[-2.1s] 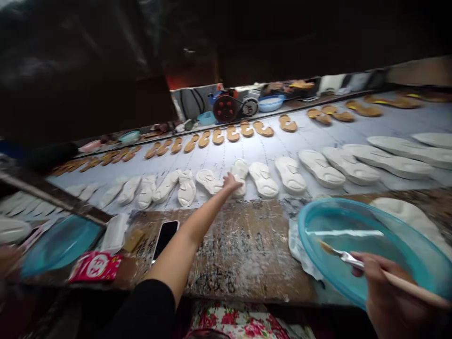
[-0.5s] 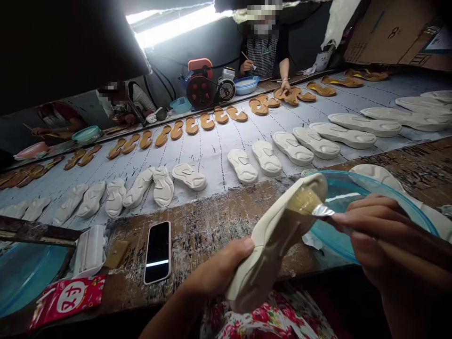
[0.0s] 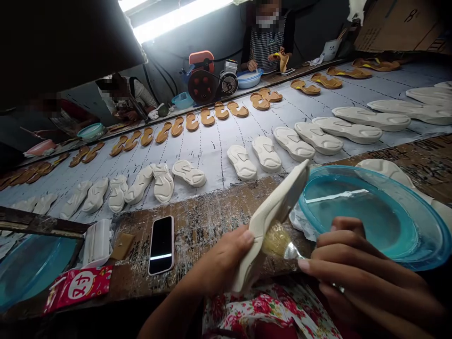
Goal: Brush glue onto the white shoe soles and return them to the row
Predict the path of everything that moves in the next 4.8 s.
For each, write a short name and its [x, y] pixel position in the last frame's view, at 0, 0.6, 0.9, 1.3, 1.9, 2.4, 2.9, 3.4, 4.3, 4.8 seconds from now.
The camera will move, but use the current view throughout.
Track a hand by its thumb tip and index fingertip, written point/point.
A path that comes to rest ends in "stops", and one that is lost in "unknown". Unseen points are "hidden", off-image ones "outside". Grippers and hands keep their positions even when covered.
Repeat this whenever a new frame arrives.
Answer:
wooden-handled glue brush: [339, 285] [346, 282] [349, 281] [360, 294] [353, 292] [380, 278] [412, 206] [380, 276] [355, 309] [346, 291]
white shoe sole: [272, 226] [278, 224] [275, 217] [268, 215] [259, 197] [264, 199] [258, 239] [294, 216] [280, 188] [265, 207]
left hand: [254, 233]/[270, 242] [250, 218]/[273, 241] [247, 219]/[274, 236] [238, 209]/[265, 216] [233, 201]/[260, 194] [240, 193]/[264, 190] [235, 214]/[263, 213] [267, 192]/[303, 195] [263, 182]/[275, 176] [245, 186]/[282, 183]

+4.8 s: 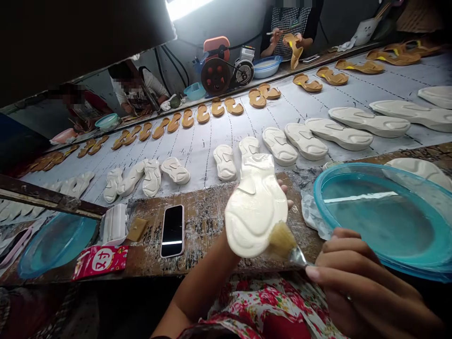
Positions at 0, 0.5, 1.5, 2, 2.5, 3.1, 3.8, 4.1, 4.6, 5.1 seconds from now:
wooden-handled glue brush: [325, 290] [348, 271] [350, 281] [354, 260] [445, 230] [447, 225] [431, 230] [420, 242] [377, 290] [422, 243]
white shoe sole: [256, 205] [257, 205] [253, 202] [206, 176] [217, 162] stops
white shoe sole: [225, 162] [225, 162] [225, 162] [225, 162] [237, 161] [256, 159] [318, 229] [310, 221] [309, 213] [316, 213]
left hand: [245, 183]/[281, 183] [231, 180]/[271, 174] [223, 183]/[262, 179] [197, 179]/[211, 169] unknown
right hand: [321, 278]/[309, 278] [327, 268]/[315, 259] [320, 259]/[310, 258] [344, 261]/[331, 251] [387, 216]/[388, 225] [389, 214]/[384, 230] [390, 212]/[381, 197] [391, 236]/[378, 228] [367, 282]/[340, 265] [380, 235]/[367, 220]

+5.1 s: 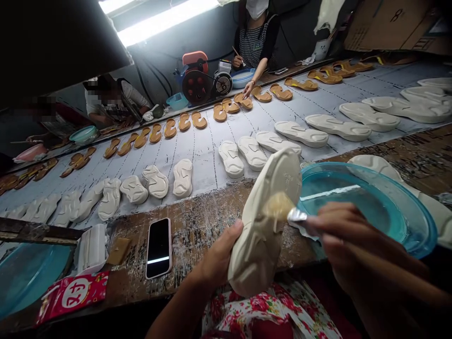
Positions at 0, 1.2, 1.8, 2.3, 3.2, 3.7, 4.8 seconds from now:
wooden-handled glue brush: [346, 240] [316, 313] [357, 250] [375, 221] [310, 280] [283, 306] hidden
white shoe sole: [265, 221] [234, 206] [223, 190] [230, 222] [223, 217] [221, 209] [228, 220]
left hand: [243, 219]/[269, 239] [216, 205]/[242, 196] [215, 204]/[227, 193] [218, 211]/[243, 207] [221, 206]/[256, 214] [229, 214]/[244, 218] [207, 202]/[248, 195]
right hand: [319, 235]/[308, 223] [308, 294]/[293, 287] unknown

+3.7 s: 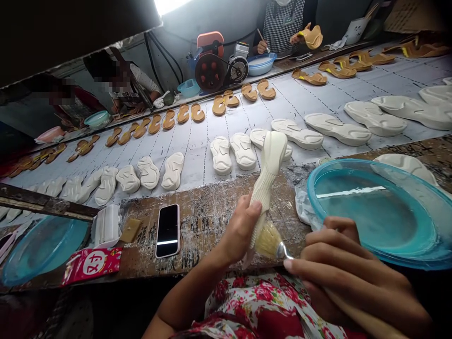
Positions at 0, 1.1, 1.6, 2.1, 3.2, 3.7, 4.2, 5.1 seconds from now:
wooden-handled glue brush: [328, 294] hidden [346, 292] [368, 246] [391, 196] outside [387, 228] [365, 282]
white shoe sole: [266, 188] [267, 202] [256, 192] [201, 157] stops
white shoe sole: [243, 150] [243, 150] [243, 150] [243, 150] [230, 149] [232, 146] [278, 202] [296, 205]
left hand: [257, 200]/[268, 206] [230, 186]/[277, 181] [229, 185]/[262, 178] [197, 179]/[206, 170] [239, 163]/[230, 158] [230, 151]/[228, 147] [258, 198]/[279, 214] [268, 226]/[279, 235]

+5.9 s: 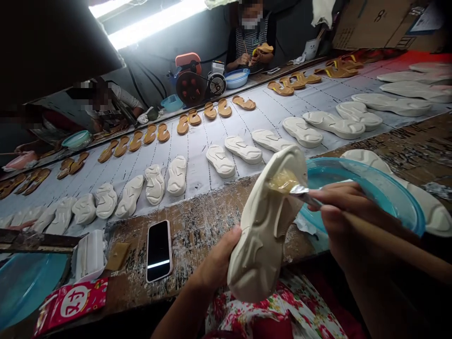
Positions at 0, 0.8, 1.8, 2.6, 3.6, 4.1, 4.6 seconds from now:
wooden-handled glue brush: [350, 221] [342, 280] [393, 208] [332, 269] [290, 307] [297, 296] [323, 265]
white shoe sole: [267, 223] [247, 209] [201, 189] hidden [230, 201] [232, 215] [238, 216]
left hand: [241, 224]/[266, 241] [224, 209]/[252, 205] [222, 209]/[231, 198] unknown
right hand: [320, 214]/[308, 205] [317, 273]/[304, 268] [354, 197]/[351, 206] [307, 253]/[298, 249] [278, 287]/[266, 282] [291, 287]/[281, 285] [297, 256]/[288, 252]

